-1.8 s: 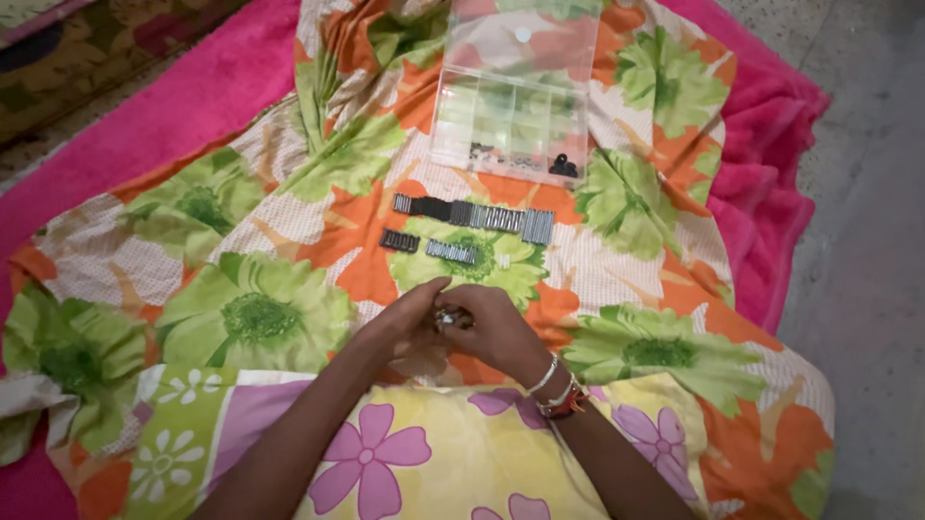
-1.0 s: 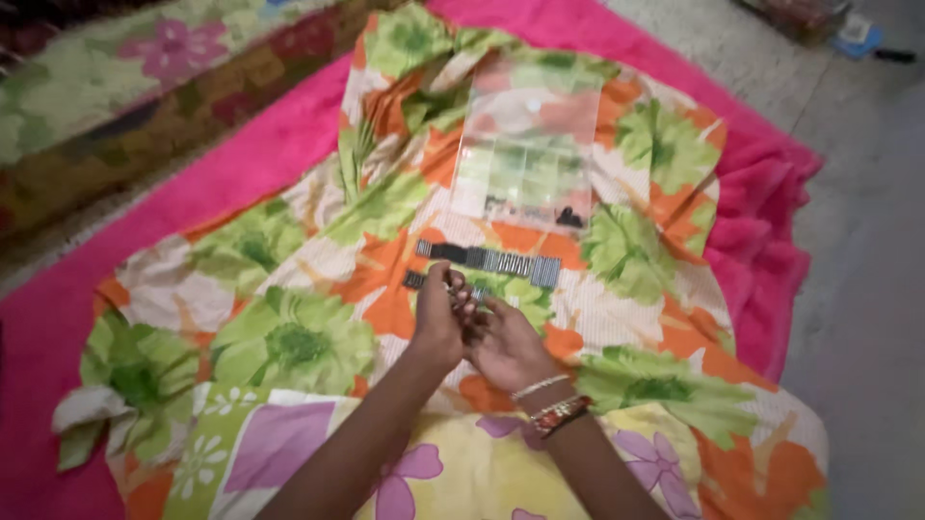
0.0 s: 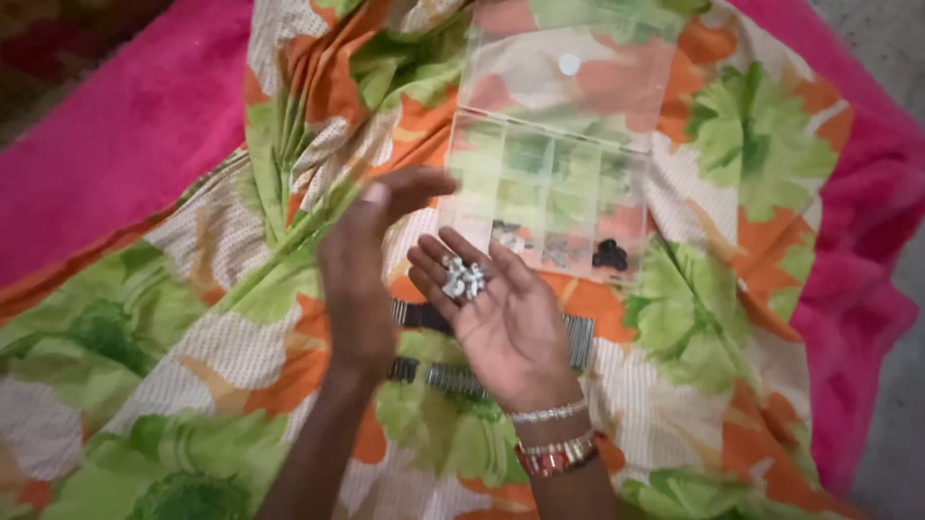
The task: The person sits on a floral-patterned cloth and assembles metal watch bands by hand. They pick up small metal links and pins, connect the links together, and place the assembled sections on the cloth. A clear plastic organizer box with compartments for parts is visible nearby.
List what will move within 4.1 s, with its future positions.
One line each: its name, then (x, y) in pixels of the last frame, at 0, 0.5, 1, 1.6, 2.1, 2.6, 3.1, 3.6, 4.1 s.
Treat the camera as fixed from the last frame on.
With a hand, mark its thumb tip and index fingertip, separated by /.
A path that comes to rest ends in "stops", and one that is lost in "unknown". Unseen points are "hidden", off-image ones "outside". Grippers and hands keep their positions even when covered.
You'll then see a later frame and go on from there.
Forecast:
bunch of short shiny silver screws: (462, 279) (494, 279) (479, 263) (464, 259) (463, 243) (460, 240) (451, 233) stops
left hand: (367, 199)/(434, 198) (280, 203)/(321, 208) (304, 202)/(339, 212) (307, 205)/(344, 215) (316, 201)/(350, 213) (324, 202)/(355, 214) (330, 205)/(362, 215) stops
right hand: (502, 254)/(448, 245) (511, 254)/(482, 247) (505, 239)/(471, 231) (471, 263)/(460, 235) (505, 214)/(473, 223) (507, 212)/(464, 218) (459, 251)/(466, 229) (464, 245)/(467, 212) (472, 224)/(470, 191)

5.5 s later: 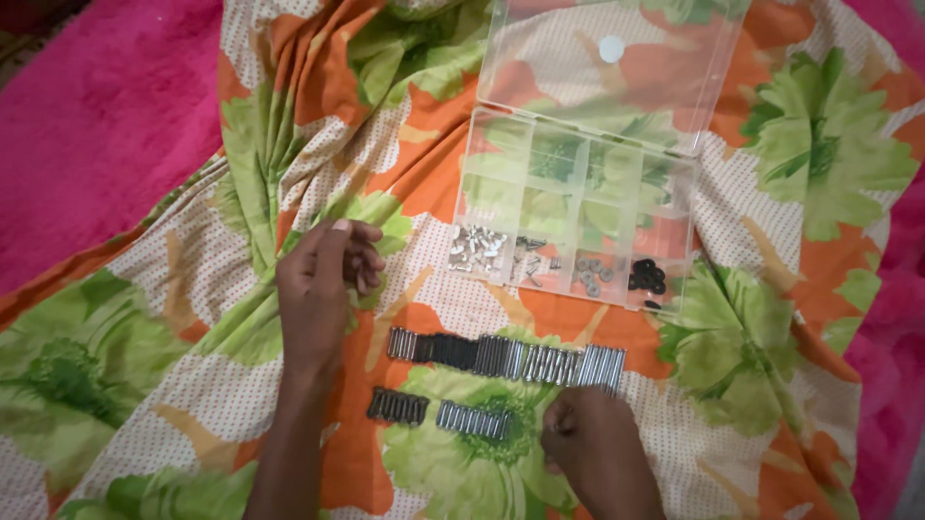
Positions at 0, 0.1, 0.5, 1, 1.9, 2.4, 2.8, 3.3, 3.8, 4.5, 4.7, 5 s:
bunch of bluish steel screws: (473, 420) (473, 420) (473, 420) (473, 420) (473, 420) (468, 411) (470, 419) (472, 428) (492, 427) (551, 399) (518, 395) (512, 383)
left hand: (340, 226)/(373, 238) (339, 222)/(371, 236) (345, 224)/(376, 238) (346, 223)/(374, 237) (356, 234)/(382, 246) (358, 235)/(382, 248) (357, 238)/(383, 252) (358, 239)/(382, 251) (358, 238)/(383, 253) (534, 320)/(533, 408) (532, 335)/(534, 396) (528, 336)/(539, 386)
right hand: (546, 437)/(555, 435) (554, 442)/(559, 438) (686, 290)/(690, 274) (646, 358)/(650, 342) (442, 410)/(490, 386) (449, 411)/(474, 385) (463, 421)/(473, 403) (461, 433)/(466, 415) (472, 438)/(475, 423) (531, 415)/(526, 379) (532, 419)/(526, 370) (548, 416)/(527, 357)

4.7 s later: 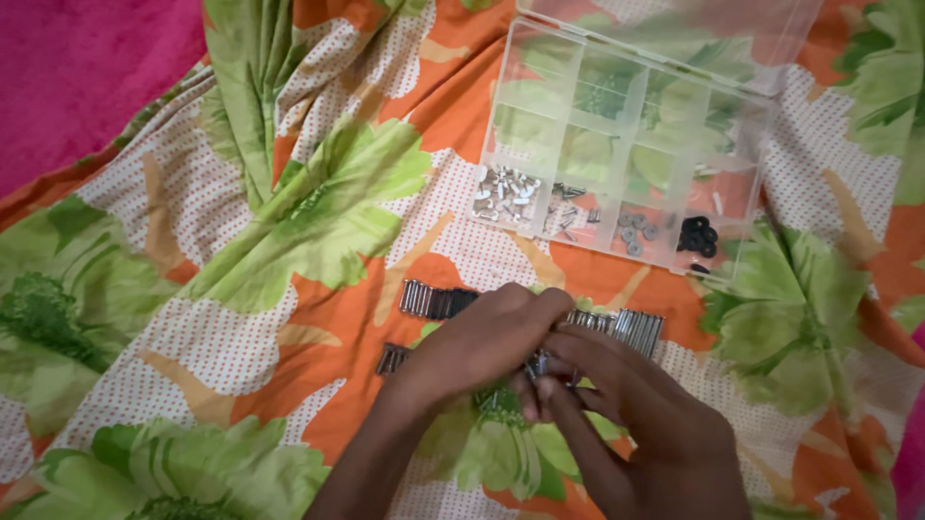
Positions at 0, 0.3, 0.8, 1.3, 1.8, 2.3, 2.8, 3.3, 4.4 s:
bunch of bluish steel screws: (539, 364) (534, 349) (407, 231) (412, 231) (410, 228) (390, 224) (396, 216) (428, 227) hidden
left hand: (566, 300)/(558, 368) (560, 300)/(566, 358) (392, 172)/(431, 214) (397, 177)/(438, 219) (396, 175)/(436, 217) (379, 166)/(421, 209) (389, 164)/(432, 201) (426, 177)/(473, 208) (548, 257)/(544, 318)
right hand: (557, 398)/(557, 344) (577, 398)/(562, 329) (473, 407)/(479, 373) (492, 417)/(502, 377) (484, 422)/(484, 408) (480, 429)/(477, 425) (690, 264)/(698, 234) (717, 231)/(758, 164) (579, 280)/(551, 268)

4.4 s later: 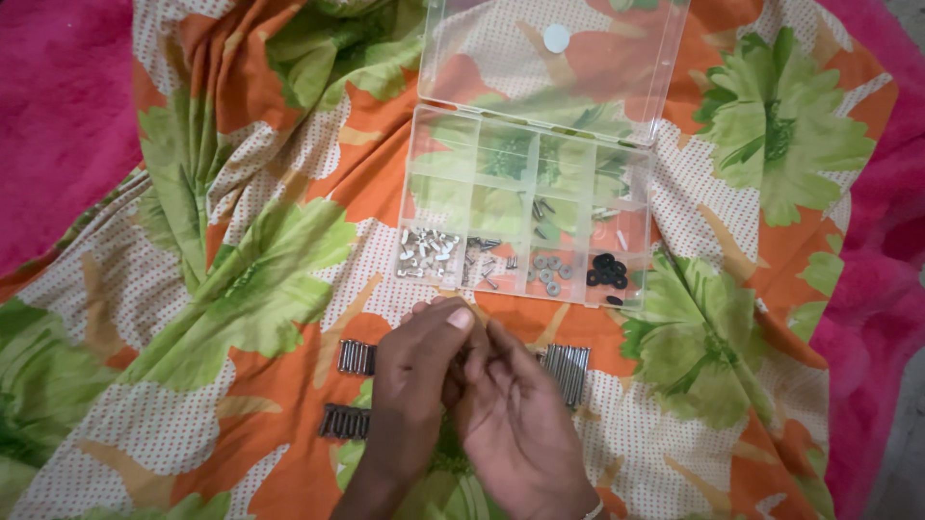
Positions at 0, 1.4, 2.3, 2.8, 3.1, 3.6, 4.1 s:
bunch of bluish steel screws: hidden (553, 217) (404, 317) (480, 286) (519, 270) (577, 247) (544, 224)
left hand: (456, 317)/(463, 370) (368, 273)/(389, 337) (366, 296)/(421, 329) (489, 381)/(512, 368) (521, 415)/(539, 352) (337, 291)/(372, 267) (345, 285)/(382, 285)
right hand: (510, 334)/(480, 326) (696, 225)/(592, 216) (489, 310)/(446, 315) (491, 307)/(428, 284) (525, 314)/(435, 288) (652, 229)/(578, 224) (691, 222)/(597, 221)

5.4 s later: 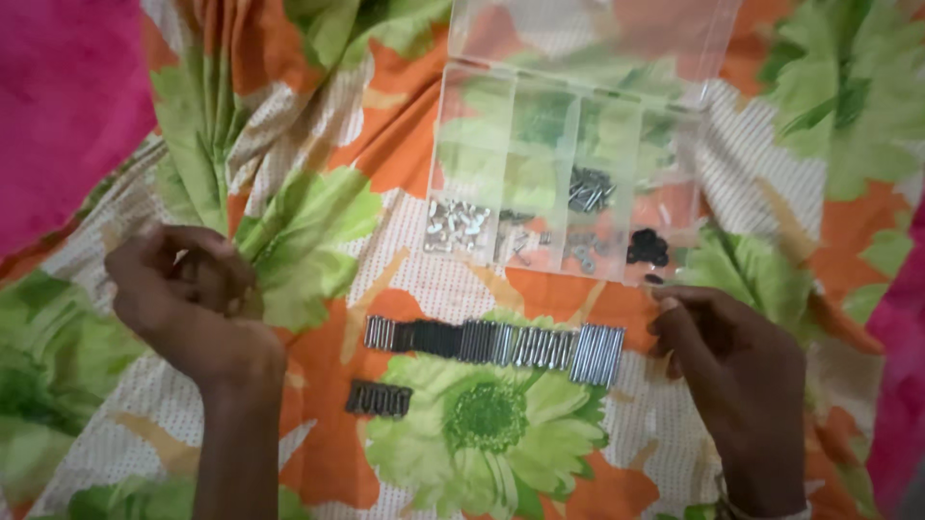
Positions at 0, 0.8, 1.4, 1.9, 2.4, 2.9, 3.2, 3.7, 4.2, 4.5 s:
bunch of dark bolts: (379, 399) (379, 399) (379, 399) (379, 399) (357, 404) (380, 406) (400, 412) (410, 430) (421, 451) (543, 390)
left hand: (139, 232)/(210, 261) (191, 219)/(243, 261) (182, 212)/(245, 253) (166, 212)/(236, 241) (178, 214)/(242, 242) (188, 214)/(245, 243) (188, 214)/(244, 241) (179, 211)/(230, 231) (217, 207)/(271, 232) (470, 278)/(495, 342)
right hand: (670, 313)/(659, 297) (484, 382)/(496, 315) (439, 376)/(457, 321) (407, 405)/(417, 361) (329, 425)/(359, 377) (357, 434)/(351, 402) (389, 448)/(375, 418) (412, 454)/(400, 435) (418, 486)/(409, 463) (521, 421)/(512, 380)

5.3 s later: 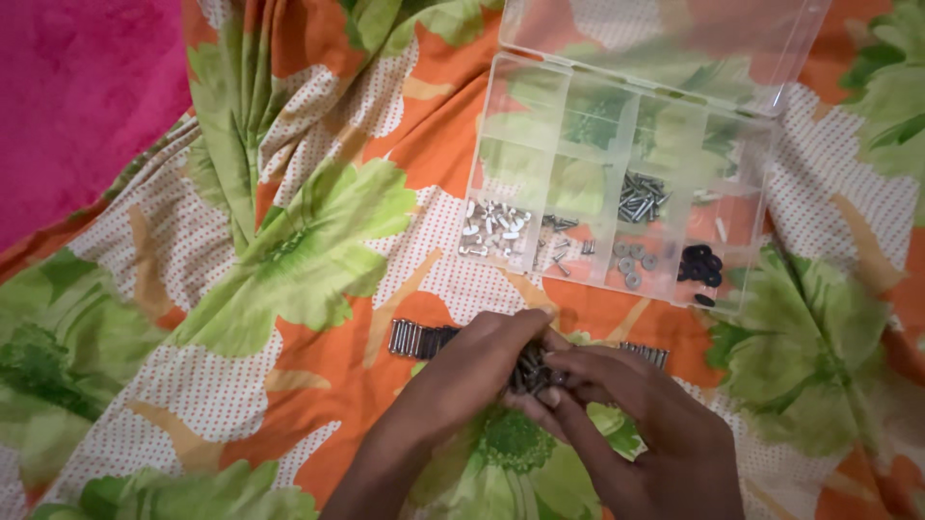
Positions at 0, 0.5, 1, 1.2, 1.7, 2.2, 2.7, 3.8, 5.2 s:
bunch of dark bolts: (529, 371) (453, 287) (514, 325) (517, 322) (486, 299) (478, 294) (523, 334) (491, 316) (483, 311)
left hand: (538, 309)/(564, 368) (442, 230)/(495, 274) (511, 269)/(566, 312) (514, 274)/(564, 304) (483, 249)/(539, 282) (472, 237)/(531, 269) (519, 279)/(569, 307) (494, 259)/(554, 296) (479, 247)/(542, 286)
right hand: (556, 402)/(561, 357) (544, 397)/(545, 381) (574, 350)/(593, 305) (553, 363)/(576, 314) (574, 362)/(577, 340) (611, 356)/(633, 304) (554, 358)/(574, 313) (581, 352)/(595, 310) (595, 350)/(598, 317)

